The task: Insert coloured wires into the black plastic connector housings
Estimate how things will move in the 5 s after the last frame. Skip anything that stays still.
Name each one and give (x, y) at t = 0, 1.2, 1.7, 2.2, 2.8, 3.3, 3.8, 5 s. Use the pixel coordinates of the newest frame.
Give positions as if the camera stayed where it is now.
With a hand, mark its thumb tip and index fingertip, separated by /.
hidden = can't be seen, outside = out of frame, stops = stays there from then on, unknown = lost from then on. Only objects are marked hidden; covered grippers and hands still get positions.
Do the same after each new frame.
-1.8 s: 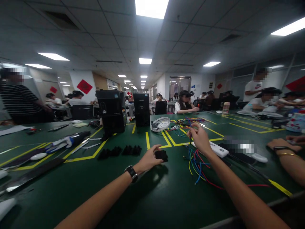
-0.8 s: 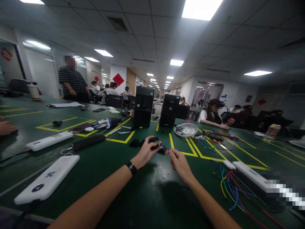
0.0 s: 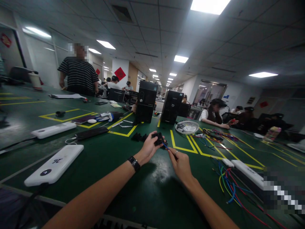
long blue wire: (168, 149) (197, 182) (202, 188) (192, 179) (194, 182) (196, 185) (188, 178) (192, 176)
left hand: (158, 137)/(157, 132) (162, 140)/(157, 131) (162, 142)/(160, 134) (160, 143)/(158, 135) (156, 133)/(160, 134) (155, 134)/(159, 135) (154, 135)/(155, 133) (156, 138)/(154, 133)
right hand: (170, 152)/(165, 148) (166, 156)/(162, 157) (167, 154)/(164, 155) (163, 158)/(160, 160) (161, 155)/(158, 161) (159, 156)/(157, 163) (160, 153)/(159, 162) (162, 156)/(158, 161)

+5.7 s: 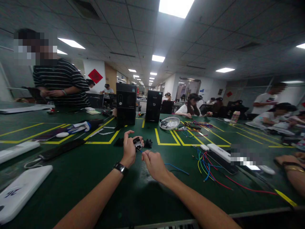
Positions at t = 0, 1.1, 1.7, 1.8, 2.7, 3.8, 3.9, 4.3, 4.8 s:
black plastic connector housing: (138, 143) (139, 145) (140, 143) (142, 144) (138, 143) (102, 142) (99, 141) (103, 143) (103, 143)
black plastic connector housing: hidden hidden hidden hidden hidden (140, 142) (140, 142) (140, 142) (151, 140)
black plastic connector housing: (148, 143) (148, 143) (148, 143) (148, 143) (148, 143) (148, 143) (148, 143) (148, 143) (158, 143)
long blue wire: (172, 166) (172, 168) (173, 169) (171, 167) (171, 170) (174, 165) (174, 165) (174, 165) (179, 163)
right hand: (143, 154)/(140, 161) (143, 155)/(142, 164) (144, 152)/(142, 162) (144, 154)/(142, 164) (143, 151)/(142, 161) (143, 161)/(142, 166) (144, 160)/(143, 165) (144, 162)/(143, 165) (149, 155)/(148, 160)

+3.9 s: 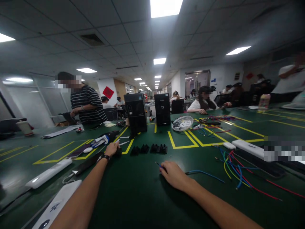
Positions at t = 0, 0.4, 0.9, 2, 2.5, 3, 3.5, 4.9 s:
black plastic connector housing: (135, 151) (135, 151) (135, 151) (135, 151) (135, 151) (135, 151) (135, 151) (168, 158)
black plastic connector housing: (154, 149) (154, 149) (165, 146) (180, 146) stops
black plastic connector housing: (163, 149) (163, 149) (174, 148) (190, 147) stops
long blue wire: (195, 172) (199, 170) (208, 168) (160, 170) (142, 174) (125, 175) (117, 176) (104, 193)
left hand: (120, 139)/(120, 144) (126, 141)/(126, 139) (166, 147)/(164, 141) (151, 171)/(154, 168) (132, 177)/(133, 174) (115, 182)/(118, 177) (105, 184)/(109, 178) (174, 161)/(167, 153)
right hand: (161, 168)/(161, 173) (161, 170)/(161, 173) (165, 163)/(165, 167) (162, 151)/(159, 156) (170, 160)/(169, 159) (173, 159)/(172, 158) (178, 153)/(177, 153) unknown

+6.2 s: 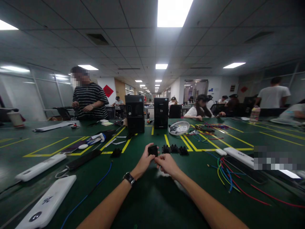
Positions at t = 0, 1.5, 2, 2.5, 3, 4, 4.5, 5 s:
black plastic connector housing: (116, 153) (116, 153) (116, 153) (116, 153) (116, 153) (116, 153) (116, 153) (129, 150)
black plastic connector housing: (153, 151) (152, 150) (146, 153) (147, 154) (147, 155) (146, 157) hidden hidden
short blue wire: (158, 159) (155, 159) (150, 161) (151, 161) (152, 160) (154, 156) (152, 164) (140, 169)
left hand: (155, 155)/(153, 144) (156, 152)/(152, 144) (145, 143)/(148, 141) (144, 145)/(145, 142) (144, 149)/(142, 145) (146, 145)/(147, 147) (142, 141)/(140, 144) (133, 153)/(131, 148)
right hand: (155, 158)/(156, 164) (155, 158)/(154, 163) (152, 163)/(152, 167) (153, 163)/(152, 167) (150, 162)/(147, 169) (156, 157)/(153, 162) (153, 166)/(152, 170) unknown

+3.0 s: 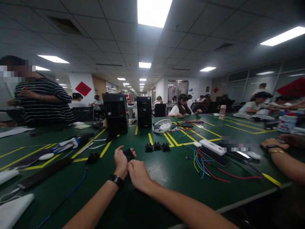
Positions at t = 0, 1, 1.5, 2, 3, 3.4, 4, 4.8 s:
black plastic connector housing: (93, 158) (93, 158) (93, 158) (109, 153) (104, 156) stops
black plastic connector housing: (129, 155) (128, 158) hidden hidden (92, 158) stops
black plastic connector housing: (149, 148) (149, 148) (149, 148) (149, 148) (142, 151) (137, 153) (135, 152) (138, 152)
short blue wire: (133, 159) (136, 156) (134, 164) (120, 171) (84, 190) stops
thin dark wire: hidden hidden hidden hidden (184, 141) (157, 132) (137, 158) (140, 160)
left hand: (125, 150)/(122, 146) (127, 145)/(128, 148) (123, 142)/(121, 145) (112, 156)/(110, 150) (147, 155)/(143, 146) (142, 158)/(137, 147) (133, 149)/(135, 144) (134, 147)/(136, 144)
right hand: (131, 162)/(128, 169) (137, 156)/(135, 162) (134, 166)/(133, 170) unknown

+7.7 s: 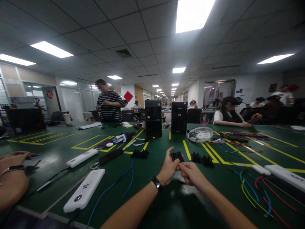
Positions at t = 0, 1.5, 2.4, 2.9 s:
black plastic connector housing: (177, 158) (171, 157) (169, 159) (162, 153)
left hand: (180, 159)/(173, 148) (165, 149)/(167, 147) (167, 150)/(167, 146) (159, 146)/(160, 143)
right hand: (177, 163)/(178, 170) (172, 167)/(171, 174) (173, 167)/(172, 173) (176, 166)/(174, 171)

